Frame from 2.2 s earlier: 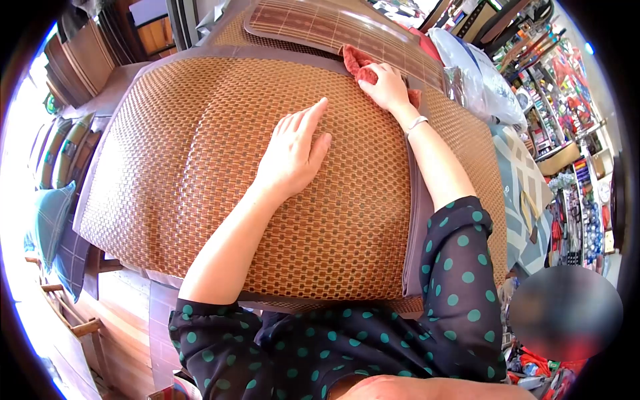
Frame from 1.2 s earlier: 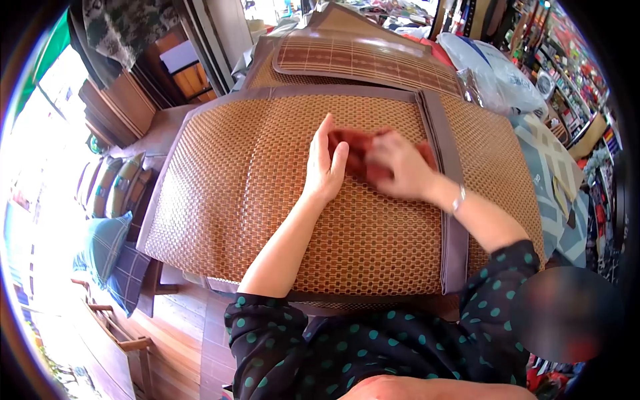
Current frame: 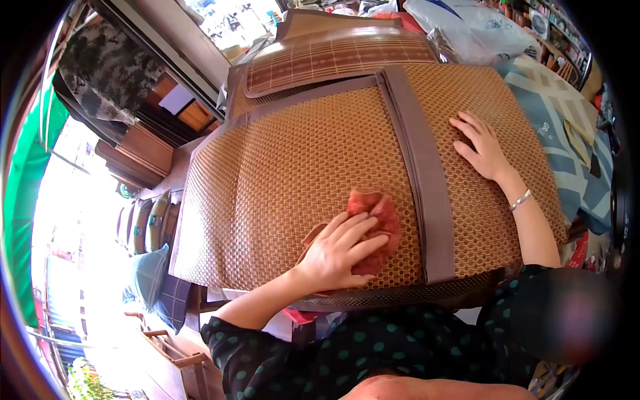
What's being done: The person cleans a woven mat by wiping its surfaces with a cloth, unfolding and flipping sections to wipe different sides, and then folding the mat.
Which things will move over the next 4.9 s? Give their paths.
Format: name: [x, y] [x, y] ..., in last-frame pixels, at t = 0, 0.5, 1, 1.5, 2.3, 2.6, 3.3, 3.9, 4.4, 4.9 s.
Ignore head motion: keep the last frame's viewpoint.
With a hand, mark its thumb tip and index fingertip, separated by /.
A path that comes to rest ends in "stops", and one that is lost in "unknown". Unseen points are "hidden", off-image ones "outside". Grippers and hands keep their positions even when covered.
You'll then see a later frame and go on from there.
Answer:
red cloth: [366, 232] [357, 143] [311, 136] [383, 234] [391, 229] [344, 112] [359, 126] [437, 207] [456, 260] [445, 125]
left hand: [367, 273]/[383, 236] [374, 140]/[364, 116] [322, 129]/[313, 112] [372, 267]/[393, 237] [377, 257]/[400, 225] [355, 98]/[344, 84] [369, 114]/[361, 93] [430, 252]/[449, 249] [462, 232]/[486, 219] [448, 133]/[453, 116]

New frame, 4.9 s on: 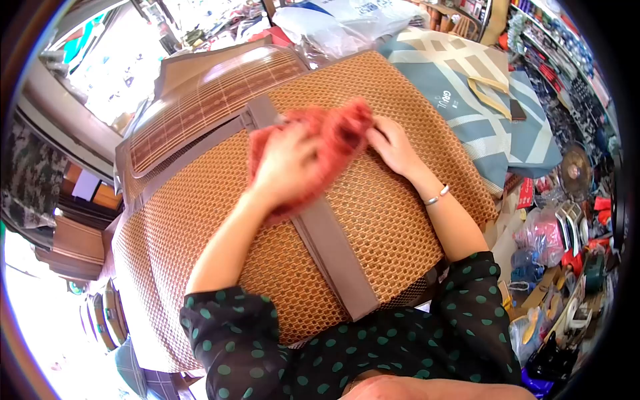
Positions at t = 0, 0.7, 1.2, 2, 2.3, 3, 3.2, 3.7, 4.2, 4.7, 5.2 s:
red cloth: [315, 152] [330, 150] [335, 144] [323, 190] [381, 88] [322, 111] [372, 90] [352, 214] [419, 152] [319, 166] [391, 250]
left hand: [320, 160]/[323, 138] [331, 160]/[325, 124] [328, 140]/[319, 108] [278, 193]/[272, 162] stops
right hand: [365, 134]/[361, 121] [398, 108]/[387, 99] [405, 109]/[389, 101] [326, 203]/[312, 170] [385, 92]/[395, 80] [324, 109]/[328, 89] [372, 94]/[382, 78] [363, 234]/[353, 197] [423, 162]/[424, 139] [322, 168]/[323, 137] [393, 267]/[395, 235]

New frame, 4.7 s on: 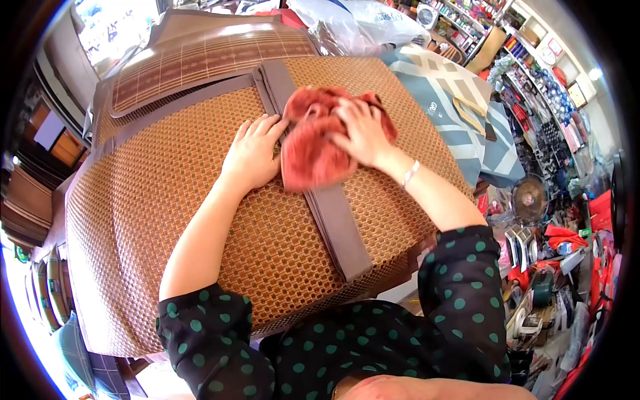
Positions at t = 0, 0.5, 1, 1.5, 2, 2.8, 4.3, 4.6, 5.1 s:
red cloth: [325, 135] [386, 221] [428, 164] [360, 237] [430, 152] [429, 163] [299, 172] [349, 195] [351, 141]
tan woven mat with brown trim: [275, 200] [275, 200] [275, 200] [275, 200] [275, 200] [275, 200] [228, 196] [222, 207] [282, 189]
left hand: [286, 148]/[282, 118] [289, 148]/[285, 119] [290, 149]/[288, 121] [288, 148]/[286, 119] [287, 148]/[287, 118] [287, 149]/[286, 118] [88, 339]/[89, 331] [70, 350]/[47, 339] [250, 331]/[222, 302]
right hand: [329, 136]/[335, 109] [384, 239]/[392, 206] [426, 171]/[436, 153] [359, 273]/[361, 239] [428, 154]/[440, 135] [430, 173]/[432, 147] [308, 183]/[291, 151] [360, 203]/[349, 168] [353, 154]/[347, 125]

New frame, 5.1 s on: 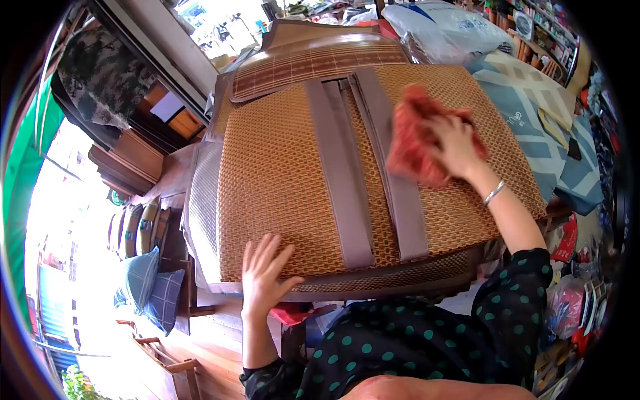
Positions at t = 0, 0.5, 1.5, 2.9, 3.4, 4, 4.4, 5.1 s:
red cloth: [425, 137] [389, 138] [538, 132] [385, 104] [447, 148] [470, 105] [397, 163] [449, 164]
tan woven mat with brown trim: [365, 172] [364, 176] [458, 165] [430, 161] stops
left hand: [303, 279]/[289, 245] [228, 281]/[213, 278] [433, 267]/[445, 202] [358, 124]/[347, 108] [366, 124]/[358, 104] stops
right hand: [425, 148]/[422, 123] [395, 141]/[389, 121] [548, 137]/[545, 125] [374, 120]/[363, 106] [447, 171]/[437, 144] [463, 111]/[466, 98] [406, 193]/[384, 166] [443, 201]/[437, 167]

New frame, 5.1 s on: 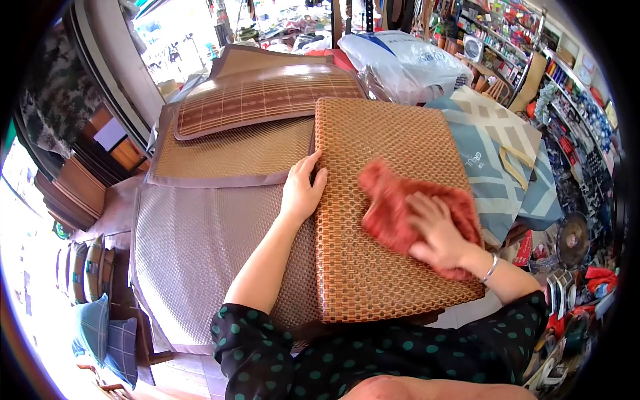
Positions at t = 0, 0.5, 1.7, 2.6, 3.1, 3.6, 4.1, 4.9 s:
red cloth: [415, 215] [406, 136] [438, 245] [444, 205] [296, 280] [261, 196] [298, 156] [430, 185]
tan woven mat with brown trim: [392, 205] [392, 205] [392, 205] [329, 193] [305, 177] [300, 182] [300, 185] [313, 187]
left hand: [323, 170]/[317, 151] [321, 170]/[318, 152] [384, 319]/[409, 281] [252, 276]/[219, 245] [230, 279]/[199, 254] [237, 266]/[189, 259] [263, 268]/[209, 260] [274, 268]/[226, 259]
right hand: [410, 252]/[403, 218] [390, 136]/[394, 120] [446, 285]/[437, 254] [442, 206]/[438, 192] [292, 222]/[277, 229] [278, 224]/[268, 203] [297, 159]/[287, 139] [438, 176]/[424, 167]

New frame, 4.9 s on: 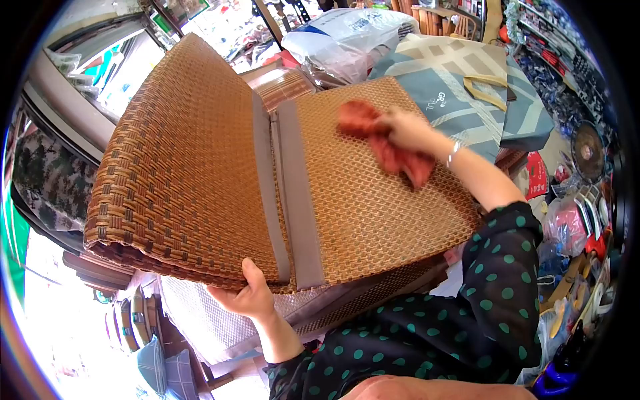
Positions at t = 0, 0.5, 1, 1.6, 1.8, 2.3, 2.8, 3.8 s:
red cloth: [388, 143] [402, 130] [399, 249] [449, 128] [447, 138] [360, 198] [349, 121] [268, 152]
tan woven mat with brown trim: [275, 185] [295, 187] [342, 148] [350, 179] [346, 179] [350, 171] [348, 179] [335, 177]
left hand: [240, 260]/[201, 261] [268, 255]/[235, 249] [292, 253]/[261, 232] [342, 265]/[353, 235] [362, 275]/[369, 249] [310, 243]/[310, 224] [295, 241]/[299, 232] [298, 249]/[300, 245]
right hand: [392, 132]/[375, 128] [412, 119]/[399, 110] [398, 222]/[376, 213] [455, 130]/[444, 114] [457, 127]/[445, 110] [380, 225]/[354, 214] [351, 138]/[347, 122] [272, 164]/[263, 154]

